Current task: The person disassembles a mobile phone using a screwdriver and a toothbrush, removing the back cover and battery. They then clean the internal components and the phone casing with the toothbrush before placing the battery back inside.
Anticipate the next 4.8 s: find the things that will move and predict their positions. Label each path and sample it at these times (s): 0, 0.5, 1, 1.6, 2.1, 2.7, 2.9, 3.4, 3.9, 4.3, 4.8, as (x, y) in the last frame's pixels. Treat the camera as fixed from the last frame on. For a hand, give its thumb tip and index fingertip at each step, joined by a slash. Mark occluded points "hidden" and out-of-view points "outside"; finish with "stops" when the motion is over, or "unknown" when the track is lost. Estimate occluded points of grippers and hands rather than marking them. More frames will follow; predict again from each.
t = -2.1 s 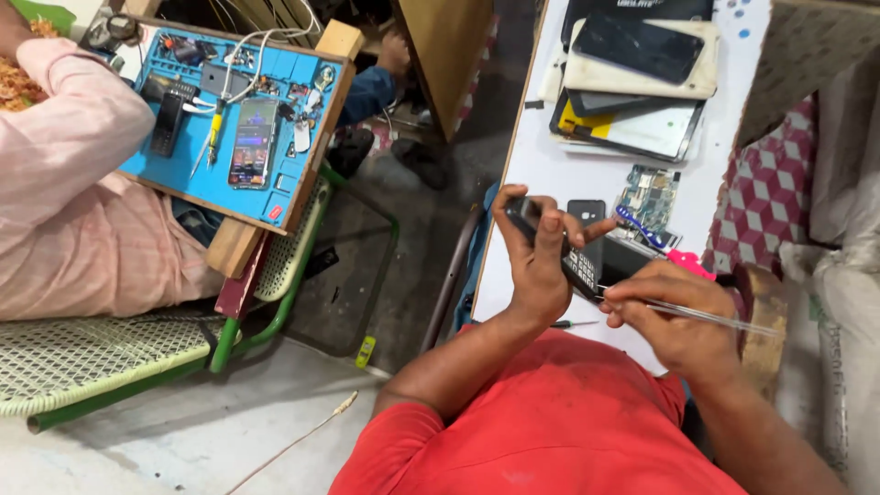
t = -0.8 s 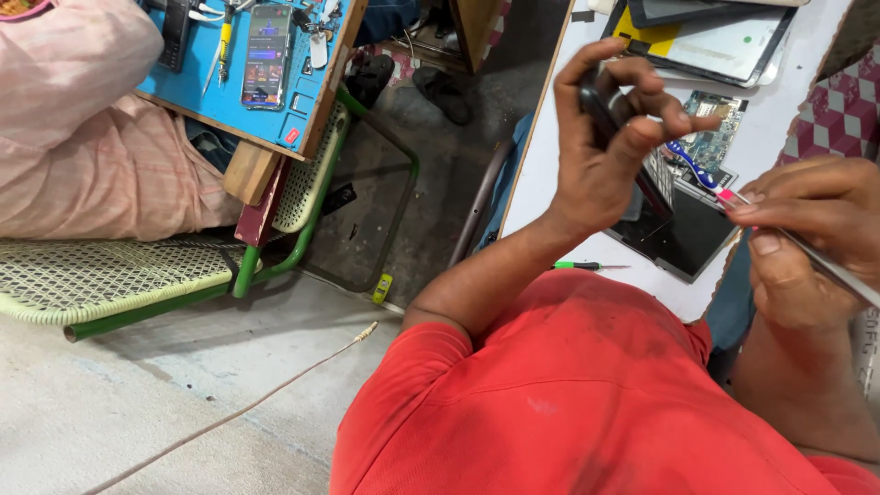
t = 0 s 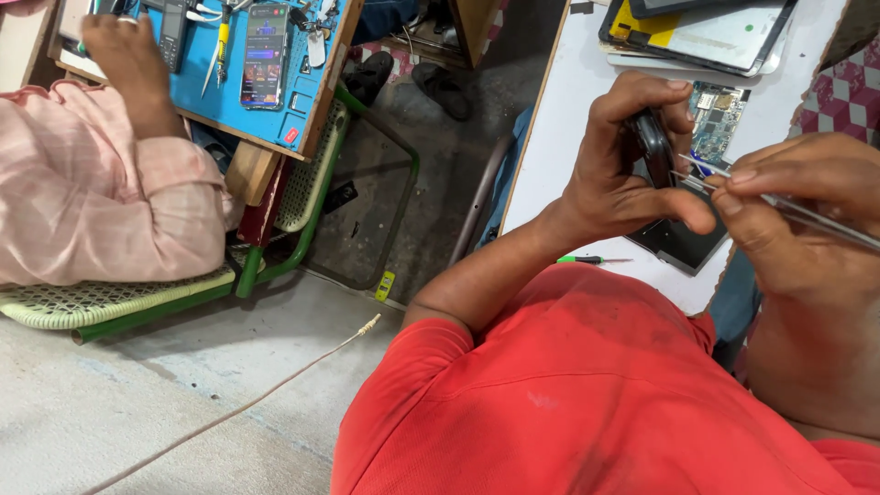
black keypad phone body: (652, 148) (638, 131) (655, 141) (660, 146) (650, 128) (646, 141) (653, 139) (650, 131) (638, 143) (626, 158) (648, 179)
phone front cover with keypad: hidden hidden (666, 133) (670, 135) (660, 120) (657, 124) (661, 124) (659, 114) (649, 123) (636, 152) (658, 175)
metal tweezers: (784, 206) (696, 214) (777, 212) (807, 181) (745, 225) (795, 219) (797, 208) (777, 227) (845, 218) (689, 213) (659, 227)
left hand: (694, 235)/(671, 92) (656, 155)/(611, 116) (659, 165)/(615, 125) (681, 171)/(657, 134) (677, 149)/(662, 107) (646, 138)/(620, 100) (653, 145)/(625, 109) (655, 142)/(620, 111) (610, 124)/(588, 89) (596, 117)/(607, 99) (630, 146)/(643, 80)
right hand: (727, 196)/(754, 181) (665, 170)/(668, 188) (713, 179)/(742, 169) (721, 178)/(733, 169) (687, 173)/(692, 177) (711, 179)/(730, 172) (716, 180)/(735, 174) (696, 165)/(705, 173) (766, 181)/(789, 171) (706, 215)/(692, 193) (667, 232)/(684, 189)

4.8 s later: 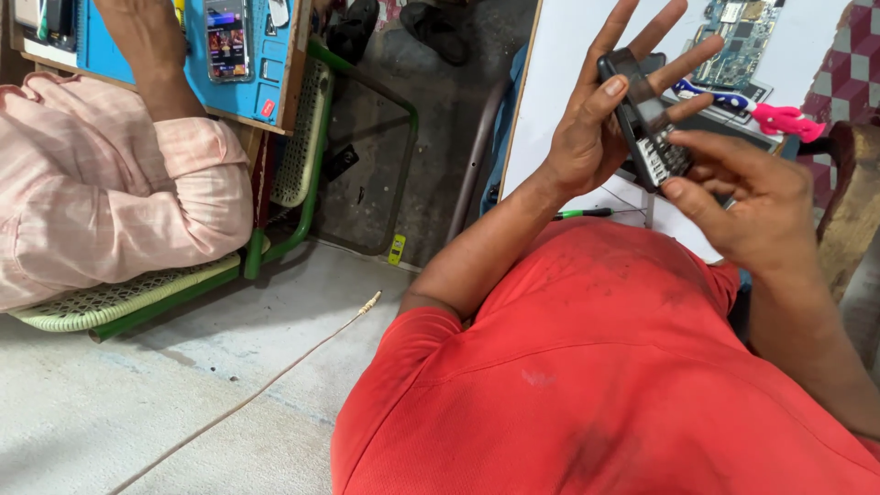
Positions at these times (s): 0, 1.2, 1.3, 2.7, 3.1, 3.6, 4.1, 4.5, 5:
black keypad phone body: (638, 124) (613, 132) (612, 143) (614, 112) (618, 116) (638, 115) (634, 111) (659, 102) (641, 106)
phone front cover with keypad: (649, 118) (711, 77) (724, 79) (644, 44) (642, 37) (665, 35) (659, 29) (689, 13) (661, 25)
blue and pink toothbrush: (753, 111) (753, 111) (753, 111) (717, 105) (636, 116) (636, 88) (639, 145) (609, 139) (582, 145)
left hand: (614, 88)/(626, 8) (618, 101)/(625, 48) (618, 111)/(640, 72) (574, 62)/(638, 39) (582, 68)/(649, 47) (617, 55)/(654, 91) (621, 45)/(670, 64) (658, 38)/(677, 83) (632, 42)/(664, 82)
right hand: (662, 182)/(679, 132) (751, 107)/(743, 106) (762, 107)/(753, 106) (747, 129)/(749, 112) (679, 133)/(693, 106) (682, 138)/(682, 114) (673, 134)/(670, 102) (686, 125)/(693, 101) (661, 124)/(667, 97)

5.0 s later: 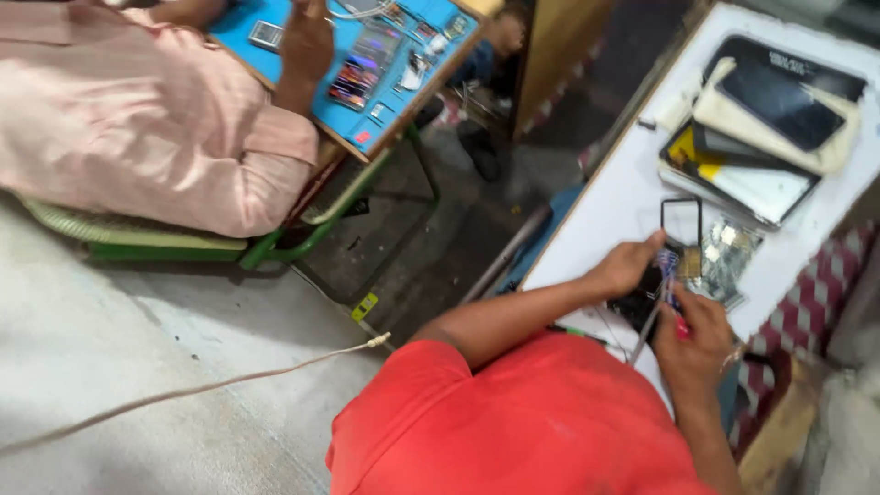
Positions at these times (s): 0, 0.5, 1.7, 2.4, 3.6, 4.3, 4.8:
black keypad phone body: (649, 285) (648, 287) (665, 276) (674, 283) (673, 275) (676, 255) (680, 252)
phone front cover with keypad: (682, 237) (685, 237) (699, 225) (728, 232) (715, 217) (724, 199) (720, 189)
blue and pink toothbrush: (672, 294) (679, 299) (723, 301) (737, 293) (703, 299) (774, 309) (712, 285)
left hand: (659, 238)/(670, 276) (660, 237)/(680, 270) (694, 253)/(709, 253) (707, 241)/(723, 261) (689, 219)/(721, 237) (687, 199)/(727, 221) (688, 196)/(726, 215)
right hand: (668, 304)/(680, 288) (679, 314)/(689, 296) (709, 319)/(715, 301) (724, 299)/(739, 292) (720, 304)/(728, 290) (749, 307)/(768, 300) (722, 295)/(732, 281)

